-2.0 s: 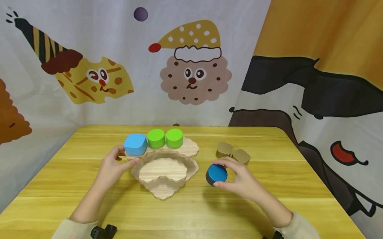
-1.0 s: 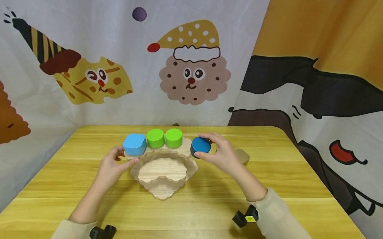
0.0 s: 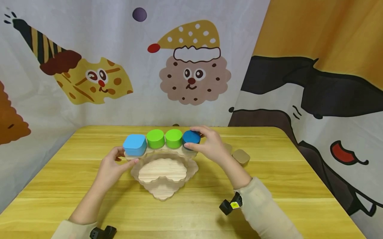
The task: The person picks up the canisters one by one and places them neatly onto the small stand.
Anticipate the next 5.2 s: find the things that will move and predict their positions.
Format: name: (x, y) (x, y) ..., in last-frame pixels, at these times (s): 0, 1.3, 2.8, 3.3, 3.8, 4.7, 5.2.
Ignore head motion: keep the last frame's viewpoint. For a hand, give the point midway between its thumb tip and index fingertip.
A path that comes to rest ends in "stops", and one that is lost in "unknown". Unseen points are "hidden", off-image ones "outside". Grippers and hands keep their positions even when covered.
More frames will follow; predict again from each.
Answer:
right hand: (188, 137) (196, 140) (240, 152) (243, 155) (242, 157) stops

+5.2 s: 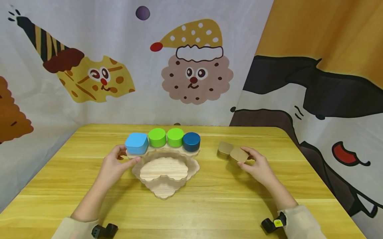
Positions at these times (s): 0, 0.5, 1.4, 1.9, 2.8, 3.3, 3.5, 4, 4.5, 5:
gold square canister: (238, 157) (231, 157) (206, 164) (185, 167) (159, 168) (154, 166) (153, 165) stops
right hand: (241, 156) (234, 156) (208, 165) (186, 167) (159, 167) (154, 166) (153, 165) (151, 165) (151, 165) (155, 166)

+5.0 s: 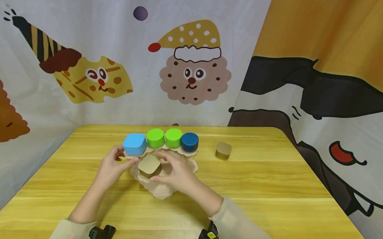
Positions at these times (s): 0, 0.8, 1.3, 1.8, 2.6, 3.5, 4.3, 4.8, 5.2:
gold square canister: (223, 150) (223, 150) (223, 150) (223, 150) (224, 150) (224, 150) (224, 150) (220, 156) (213, 162)
right hand: (153, 167) (192, 172) (210, 163) (222, 154) (225, 148) (224, 149) (224, 150) (221, 156) (213, 163)

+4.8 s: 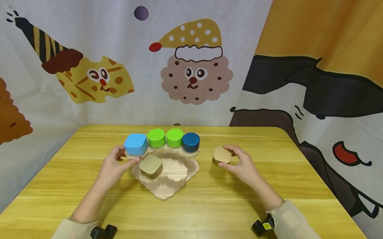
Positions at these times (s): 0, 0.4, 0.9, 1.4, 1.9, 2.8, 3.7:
gold square canister: (221, 157) (214, 162) (201, 169) (187, 173) (179, 174) (175, 169) (176, 168)
right hand: (222, 156) (215, 163) (201, 170) (186, 174) (178, 174) (174, 168) (176, 168)

